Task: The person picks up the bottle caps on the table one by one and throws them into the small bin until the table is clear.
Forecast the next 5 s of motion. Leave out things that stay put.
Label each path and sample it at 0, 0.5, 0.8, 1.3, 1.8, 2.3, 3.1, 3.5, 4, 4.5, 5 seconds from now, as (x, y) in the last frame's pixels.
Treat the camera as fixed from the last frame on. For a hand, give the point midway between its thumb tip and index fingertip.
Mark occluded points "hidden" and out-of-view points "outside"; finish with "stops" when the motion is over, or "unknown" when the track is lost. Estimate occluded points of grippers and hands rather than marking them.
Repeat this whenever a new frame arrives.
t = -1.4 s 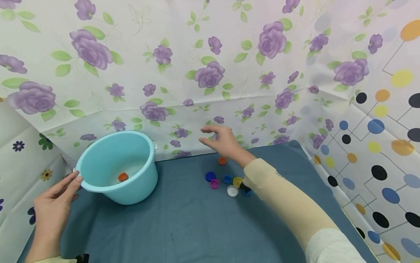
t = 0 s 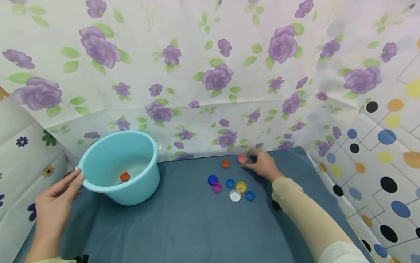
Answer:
pink bottle cap: (242, 159) (243, 158) (242, 159) (242, 160) (242, 161) (243, 164) (236, 159) (226, 153) (213, 147) (186, 141) (151, 141)
right hand: (242, 159) (238, 159) (237, 160) (237, 160) (238, 162) (239, 164) (232, 161) (222, 155) (209, 150) (184, 144) (149, 144)

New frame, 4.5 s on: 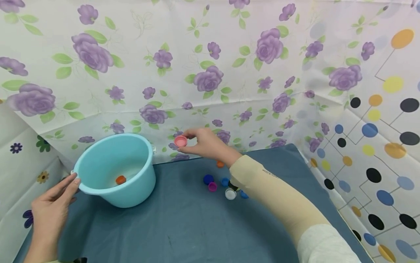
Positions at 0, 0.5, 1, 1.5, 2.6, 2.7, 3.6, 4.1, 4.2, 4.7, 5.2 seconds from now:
pink bottle cap: (180, 142) (146, 143) (119, 152) (113, 157) (138, 171) stops
right hand: (178, 145) (144, 146) (119, 156) (112, 162) (119, 156) (121, 154) (177, 131) (202, 141) (206, 146) (214, 160) (217, 165)

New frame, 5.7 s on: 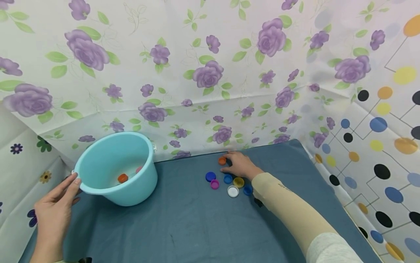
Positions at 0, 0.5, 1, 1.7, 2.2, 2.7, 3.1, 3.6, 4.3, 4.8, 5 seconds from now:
orange bottle cap: (222, 161) (222, 162) (221, 163) (223, 163) (223, 157) (215, 150) (201, 148) (177, 143) (131, 145) (124, 152) (122, 153)
right hand: (219, 163) (219, 163) (219, 163) (220, 164) (220, 160) (212, 153) (199, 152) (174, 147) (133, 151) (125, 156) (124, 156)

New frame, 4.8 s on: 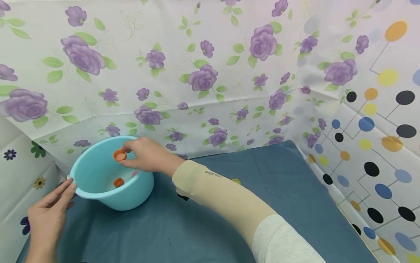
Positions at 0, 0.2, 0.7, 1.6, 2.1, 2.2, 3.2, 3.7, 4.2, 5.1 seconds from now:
orange bottle cap: (120, 155) (118, 156) (115, 162) hidden hidden hidden hidden hidden hidden hidden
right hand: (121, 159) (120, 160) (116, 166) (118, 164) (129, 155) (135, 152) (208, 159) (212, 170) (207, 174) (206, 177)

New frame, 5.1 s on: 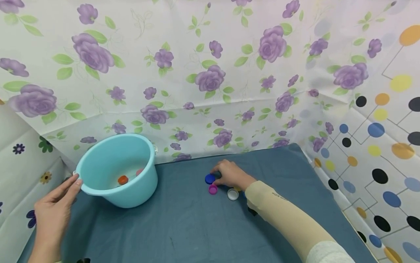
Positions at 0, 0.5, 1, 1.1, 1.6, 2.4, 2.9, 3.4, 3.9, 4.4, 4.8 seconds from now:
dark blue bottle cap: (210, 178) (210, 178) (210, 179) (210, 179) (211, 178) (208, 166) (195, 156) (177, 151) (148, 152) (124, 154) (112, 161)
right hand: (209, 178) (209, 178) (208, 178) (208, 178) (208, 178) (206, 166) (193, 158) (175, 153) (148, 153) (125, 157) (112, 163)

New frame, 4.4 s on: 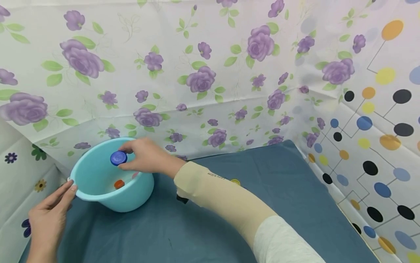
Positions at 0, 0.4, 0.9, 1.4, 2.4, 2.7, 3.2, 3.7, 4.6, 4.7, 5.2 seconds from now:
dark blue bottle cap: (118, 158) (107, 165) (111, 170) (126, 183) stops
right hand: (119, 160) (107, 168) (109, 169) (109, 170) (171, 150) (192, 159) (204, 173) (205, 181) (206, 189) stops

